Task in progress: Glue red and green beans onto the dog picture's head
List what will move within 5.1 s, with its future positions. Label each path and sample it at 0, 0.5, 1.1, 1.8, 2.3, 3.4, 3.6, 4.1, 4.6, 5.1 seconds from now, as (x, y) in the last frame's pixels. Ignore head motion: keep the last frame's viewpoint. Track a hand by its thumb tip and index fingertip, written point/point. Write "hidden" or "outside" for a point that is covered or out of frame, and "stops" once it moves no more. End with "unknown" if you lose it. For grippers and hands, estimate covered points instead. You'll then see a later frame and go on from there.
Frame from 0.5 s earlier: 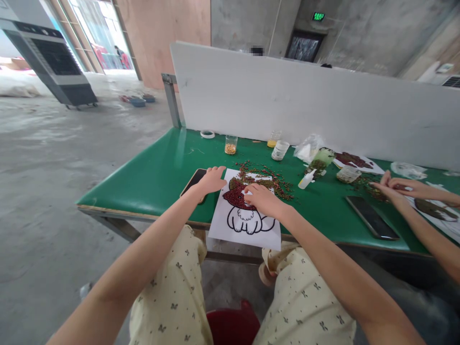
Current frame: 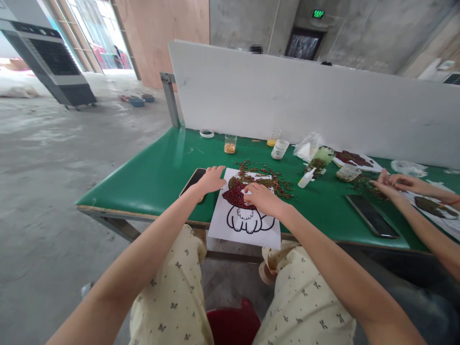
left hand: (223, 181)/(224, 168) (226, 176)/(227, 178) (232, 184)/(229, 186) (229, 181)/(231, 182) (237, 184)/(242, 184) (250, 176)/(250, 182) (251, 179)/(249, 187) (251, 180)/(248, 185) (243, 175)/(232, 176) (239, 171)/(235, 171)
right hand: (251, 202)/(249, 205) (261, 183)/(257, 186) (271, 187)/(275, 190) (280, 178)/(279, 183) (258, 160)/(255, 164) (248, 179)/(239, 167) (247, 181)/(240, 169) (245, 183)/(244, 172) (260, 178)/(257, 176) (283, 168)/(281, 177)

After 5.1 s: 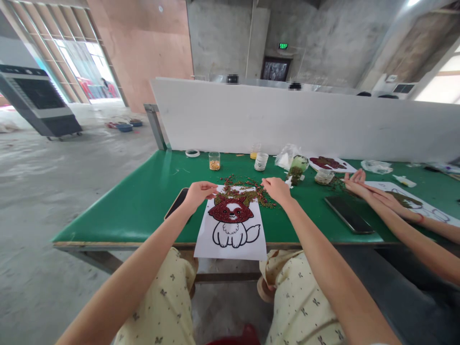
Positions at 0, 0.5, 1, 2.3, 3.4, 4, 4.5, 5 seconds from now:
left hand: (221, 189)/(218, 188) (216, 189)/(216, 187) (208, 189)/(211, 186) (211, 186)/(206, 196) (211, 195)/(214, 194) stops
right hand: (262, 180)/(263, 189) (271, 185)/(271, 192) (262, 178)/(257, 172) (269, 186)/(265, 189) (262, 189)/(260, 191) (263, 190)/(261, 192) (264, 190)/(262, 192) (235, 209)/(236, 211)

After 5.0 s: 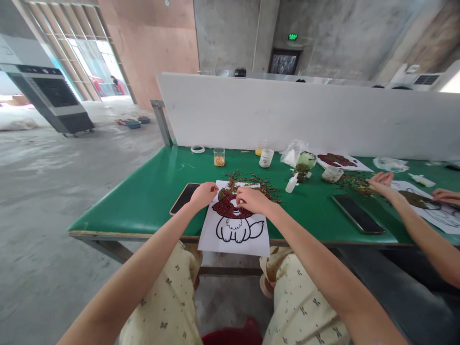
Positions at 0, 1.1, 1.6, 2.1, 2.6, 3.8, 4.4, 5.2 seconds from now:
left hand: (216, 190)/(219, 192) (216, 191)/(219, 192) (217, 191)/(219, 192) (217, 192)/(219, 193) (217, 193)/(219, 194) (214, 193)/(218, 191) (227, 218)/(244, 211) (220, 213)/(242, 200)
right hand: (239, 205)/(240, 206) (239, 208)/(239, 211) (239, 210)/(238, 211) (240, 210)/(239, 213) (240, 210)/(240, 213) (255, 189)/(257, 188) (273, 195)/(277, 196) (278, 193)/(280, 195)

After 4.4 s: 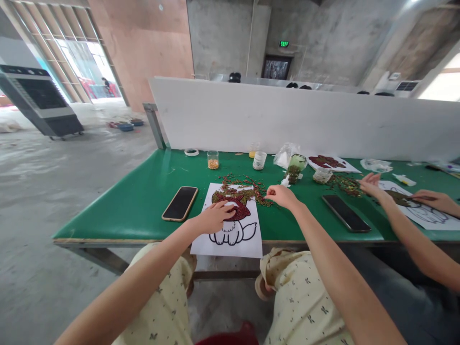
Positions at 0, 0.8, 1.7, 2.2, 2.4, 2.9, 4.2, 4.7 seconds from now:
left hand: (220, 222)/(237, 214) (212, 217)/(234, 203) (200, 191)/(201, 192) (199, 194)/(202, 196) (200, 195)/(203, 199) (201, 197)/(203, 200) stops
right hand: (265, 197)/(269, 198) (270, 195)/(272, 197) (248, 190)/(246, 189) (254, 193)/(245, 190) (259, 191)/(252, 183) (258, 191)/(249, 190) (257, 187)/(253, 188) (258, 187)/(256, 188)

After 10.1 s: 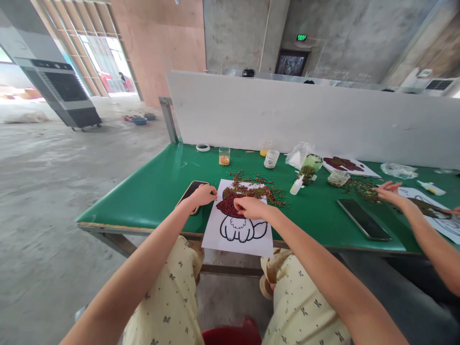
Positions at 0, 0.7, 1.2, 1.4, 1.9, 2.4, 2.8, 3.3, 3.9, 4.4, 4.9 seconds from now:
left hand: (217, 196)/(217, 196) (217, 197)/(217, 196) (217, 197)/(217, 196) (217, 197)/(217, 196) (216, 196)/(217, 196) (212, 195)/(216, 192) (234, 197)/(234, 200) (245, 210)/(244, 215) (241, 209)/(242, 213) (239, 209)/(239, 216) (240, 206)/(240, 212)
right hand: (243, 213)/(239, 212) (246, 213)/(239, 213) (246, 212)/(240, 211) (245, 211)/(240, 210) (246, 212)/(240, 211) (249, 199)/(246, 200) (307, 177)/(306, 173) (308, 187)/(306, 179) (306, 189)/(305, 181) (307, 189)/(307, 182) (297, 195)/(300, 188)

